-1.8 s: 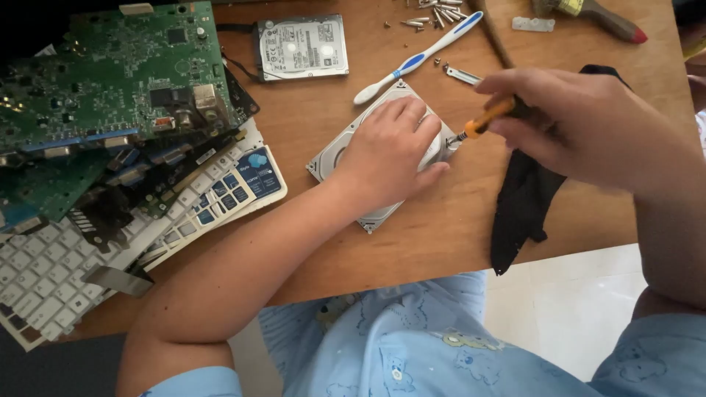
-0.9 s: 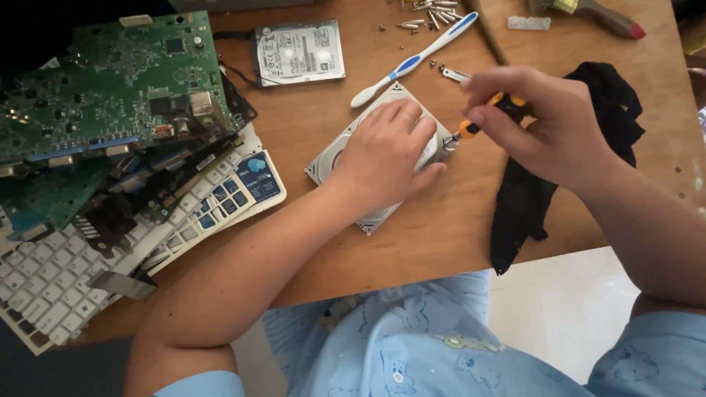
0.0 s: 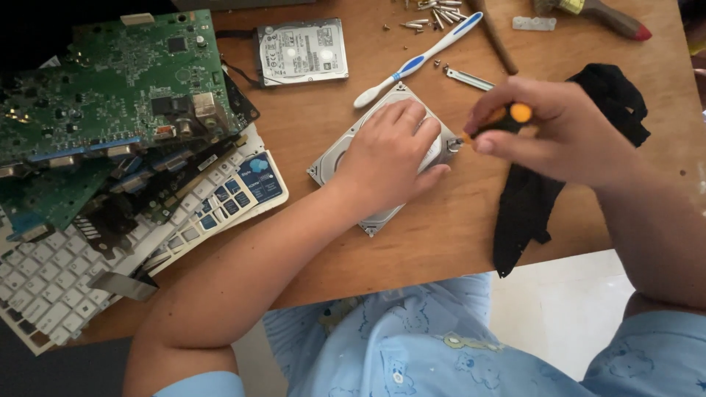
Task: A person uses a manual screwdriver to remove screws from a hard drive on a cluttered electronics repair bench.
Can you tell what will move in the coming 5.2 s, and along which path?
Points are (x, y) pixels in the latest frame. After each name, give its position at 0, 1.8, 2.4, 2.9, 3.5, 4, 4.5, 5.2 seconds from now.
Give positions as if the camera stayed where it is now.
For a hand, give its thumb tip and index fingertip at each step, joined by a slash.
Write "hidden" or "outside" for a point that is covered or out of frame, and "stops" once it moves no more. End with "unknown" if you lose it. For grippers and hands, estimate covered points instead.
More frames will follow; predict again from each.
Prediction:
black and orange screwdriver: (496, 124) hidden (504, 116) (498, 116) (496, 110) (486, 111) (493, 112) (501, 116)
left hand: (442, 169)/(425, 137) (440, 172)/(443, 140) (442, 170)/(440, 121) (443, 169)/(439, 124) (443, 169)/(436, 131) (443, 171)/(437, 132) (441, 170)/(437, 131) (441, 170)/(442, 130)
right hand: (477, 142)/(474, 126) (652, 35)/(658, 29) (480, 118)/(505, 79) (471, 116)/(496, 79) (493, 115)/(492, 90) (486, 116)/(476, 64) (472, 116)/(495, 100) (485, 118)/(489, 77)

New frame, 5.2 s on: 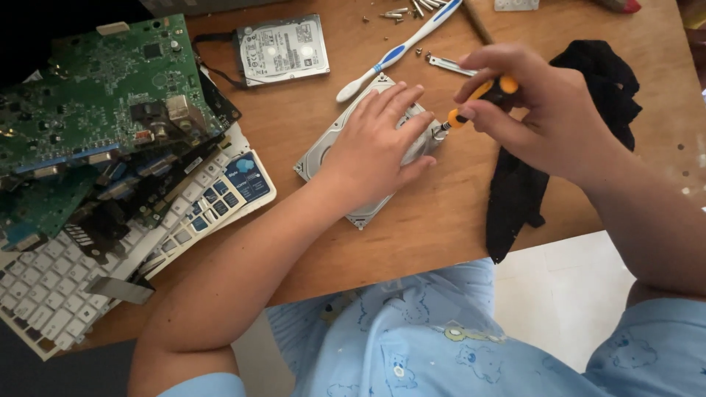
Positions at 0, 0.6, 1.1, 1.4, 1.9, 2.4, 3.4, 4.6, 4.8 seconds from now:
black and orange screwdriver: (480, 101) (472, 108) (476, 96) (500, 50) (506, 78) (493, 82) (458, 88) (483, 88) (479, 99)
large silver hard drive: (370, 151) (370, 152) (370, 151) (369, 153) (370, 151) (375, 156) (381, 158) stops
left hand: (430, 161)/(428, 120) (429, 162)/(427, 120) (430, 161)/(429, 118) (429, 164)/(430, 121) (435, 157)/(417, 96) (423, 185)/(401, 86) (429, 152)/(413, 89) (428, 149)/(428, 100) (430, 150)/(428, 99)
right hand: (465, 105)/(465, 63) (462, 125)/(464, 108) (457, 114)/(474, 88) (505, 28)/(499, 36) (506, 90)/(491, 83) (506, 93)/(488, 87) (434, 100)/(426, 97) (456, 77)/(451, 78) (456, 88)/(446, 87)

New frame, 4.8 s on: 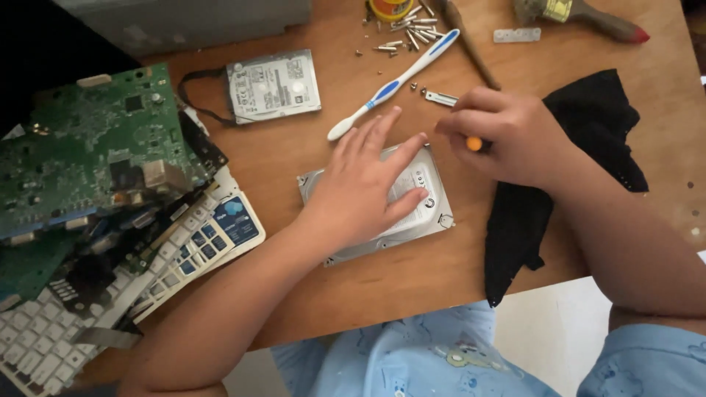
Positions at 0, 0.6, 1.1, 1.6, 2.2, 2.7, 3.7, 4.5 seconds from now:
black and orange screwdriver: (474, 142) (485, 123) (518, 86) (488, 113) (485, 114) (483, 118) (457, 128) (444, 129)
right hand: (450, 130)/(440, 129) (475, 125)/(457, 107) (520, 70)/(530, 58) (480, 104)/(504, 87) (475, 110)/(498, 89) (466, 120)/(494, 85) (449, 136)/(455, 96) (456, 105)/(435, 119)

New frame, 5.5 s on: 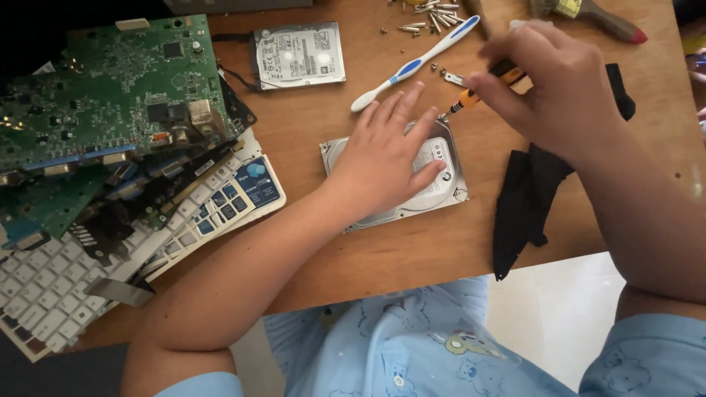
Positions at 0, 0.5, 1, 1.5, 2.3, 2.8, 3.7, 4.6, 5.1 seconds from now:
black and orange screwdriver: (491, 83) (484, 81) (479, 72) (478, 76) (480, 76) (476, 74) (476, 80) (477, 84) (482, 80)
right hand: (470, 73)/(490, 58) (454, 90)/(472, 64) (451, 77)/(488, 55) (448, 73)/(480, 61) (449, 87)/(483, 54) (487, 72)/(477, 29) (490, 71)/(472, 40) (493, 84)/(466, 56) (454, 84)/(486, 61)

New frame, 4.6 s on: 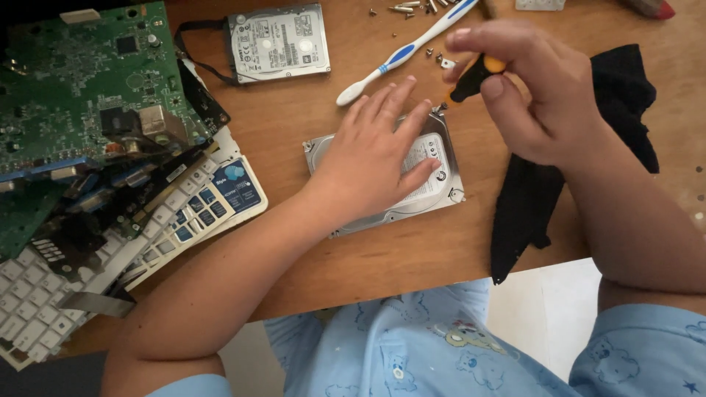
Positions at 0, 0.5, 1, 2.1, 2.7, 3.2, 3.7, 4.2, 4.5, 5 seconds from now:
black and orange screwdriver: (472, 78) (481, 71) (484, 80) (482, 69) (493, 64) (481, 71) (495, 63) (491, 66) (507, 39) (506, 21)
left hand: (436, 161)/(427, 104) (435, 162)/(426, 104) (435, 161)/(433, 103) (437, 161)/(433, 103) (437, 162)/(434, 104) (437, 160)/(424, 100) (438, 161)/(425, 103) (437, 160)/(426, 101) (438, 161)/(426, 98) (385, 217)/(354, 83)
right hand: (490, 79)/(460, 45) (449, 76)/(486, 48) (470, 94)/(465, 68) (495, 61)/(476, 40) (479, 58)/(488, 28) (471, 79)/(476, 47) (464, 70)/(484, 35) (456, 82)/(491, 47) (510, 9)/outside (498, 33)/(490, 6)

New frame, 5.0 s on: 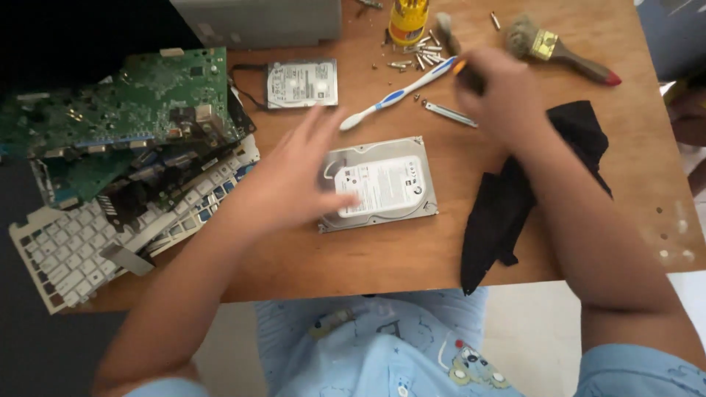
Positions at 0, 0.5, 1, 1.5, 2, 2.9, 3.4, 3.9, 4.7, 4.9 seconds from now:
black and orange screwdriver: (468, 75) (445, 93) (437, 95) (375, 133) (365, 132) (364, 136) (367, 131) (365, 133) (367, 134) (384, 102)
large silver hard drive: (375, 183) (398, 175) (409, 176) stops
left hand: (360, 208)/(345, 106) (370, 227)/(348, 127) (342, 126)/(351, 97) (338, 128)/(331, 95) (338, 124)/(332, 95) (326, 111)/(337, 92) (321, 109)/(337, 93) (319, 110)/(336, 92) (321, 111)/(337, 93) (337, 120)/(346, 99)
right hand: (462, 83)/(455, 64) (431, 100)/(434, 86) (433, 105)/(427, 93) (366, 140)/(364, 134) (365, 138)/(353, 132) (368, 143)/(354, 134) (362, 139)/(349, 137) (356, 141)/(347, 139) (356, 143)/(347, 142) (364, 116)/(358, 93)

